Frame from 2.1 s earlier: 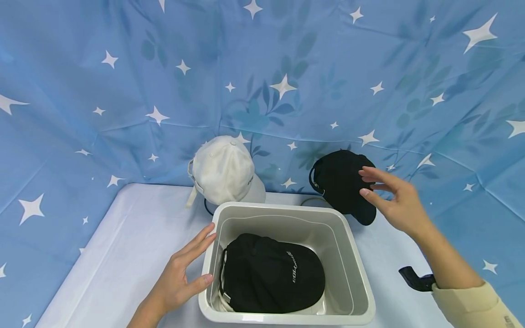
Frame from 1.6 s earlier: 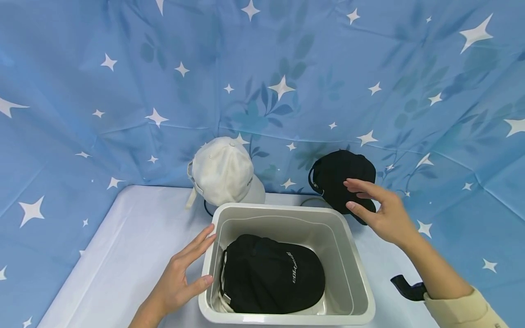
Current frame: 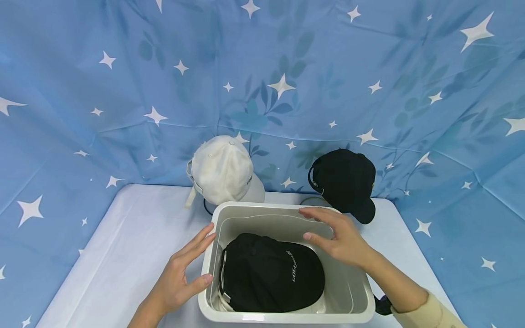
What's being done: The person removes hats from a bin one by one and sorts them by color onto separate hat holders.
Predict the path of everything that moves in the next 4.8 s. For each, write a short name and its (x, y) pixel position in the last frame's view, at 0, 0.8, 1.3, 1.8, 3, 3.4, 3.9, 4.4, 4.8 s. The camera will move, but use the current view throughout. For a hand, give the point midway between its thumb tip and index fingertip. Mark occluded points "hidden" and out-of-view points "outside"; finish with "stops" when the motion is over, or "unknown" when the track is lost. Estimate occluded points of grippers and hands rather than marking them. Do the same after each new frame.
right hand: (307, 224) (289, 234) (280, 245) (272, 257) (278, 258) (281, 257) (282, 254) (286, 250) (289, 246)

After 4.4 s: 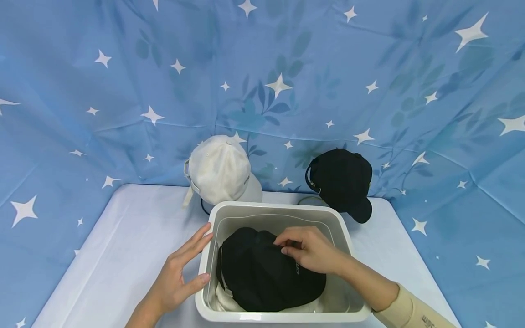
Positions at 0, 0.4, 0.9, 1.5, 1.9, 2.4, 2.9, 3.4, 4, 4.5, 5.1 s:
black baseball cap: (268, 272) (268, 269) (269, 266) (275, 261) (280, 255) (287, 242) (297, 232) (315, 213) (336, 196) (351, 182) (362, 171)
right hand: (283, 250) (286, 246) (292, 244) (299, 238) (309, 231) (320, 219) (334, 207) (355, 187) (382, 172) (401, 155) (408, 144)

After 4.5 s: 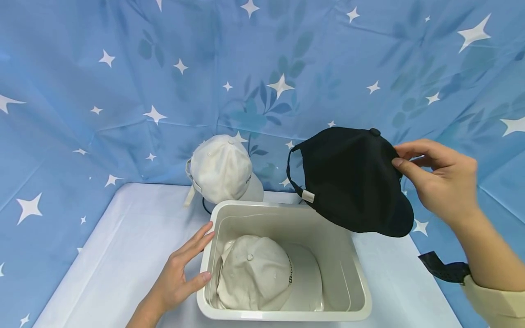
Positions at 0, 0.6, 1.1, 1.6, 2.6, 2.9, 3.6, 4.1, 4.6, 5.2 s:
black baseball cap: (353, 182) (363, 171) (367, 168) (362, 170) (356, 175) (353, 176) (348, 180) stops
right hand: (402, 156) (409, 145) (408, 146) (399, 151) (393, 158) (391, 160) (387, 167) (386, 171) (389, 168) (379, 167)

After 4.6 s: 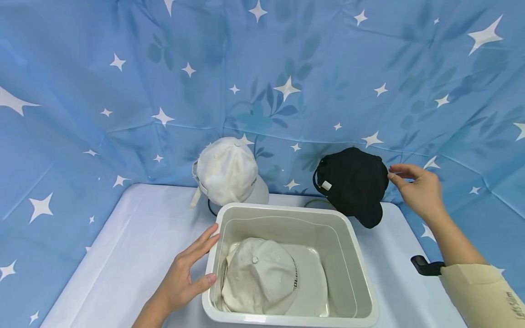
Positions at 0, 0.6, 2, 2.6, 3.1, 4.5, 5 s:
right hand: (397, 171) (386, 170) (317, 216) (299, 231) (288, 241) (278, 267) (280, 270)

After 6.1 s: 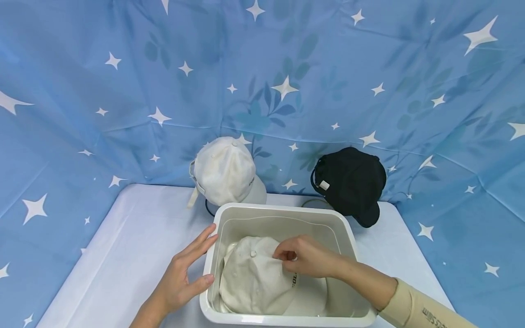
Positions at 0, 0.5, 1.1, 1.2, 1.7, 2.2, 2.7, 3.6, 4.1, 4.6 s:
white baseball cap: (270, 276) (270, 274) (270, 272) (270, 272) (275, 271) (279, 268) (281, 263) (285, 252) (283, 231) (279, 215)
right hand: (284, 263) (285, 257) (288, 255) (290, 254) (295, 252) (300, 247) (304, 242) (310, 226) (312, 209) (308, 191)

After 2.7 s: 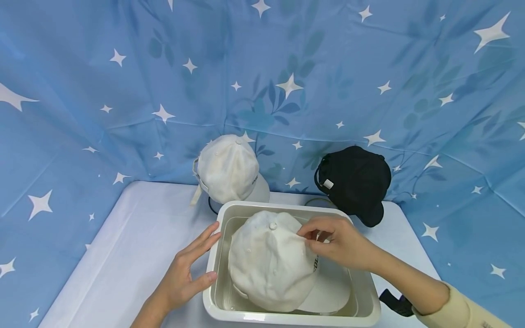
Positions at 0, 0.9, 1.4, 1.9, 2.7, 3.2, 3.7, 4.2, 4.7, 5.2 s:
white baseball cap: (285, 262) (289, 251) (288, 230) (284, 213) (272, 177) (261, 160) (245, 154) (241, 156) (237, 160) (233, 163)
right hand: (308, 242) (314, 225) (316, 208) (312, 190) (306, 154) (294, 137) (277, 132) (269, 136) (263, 142) (256, 147)

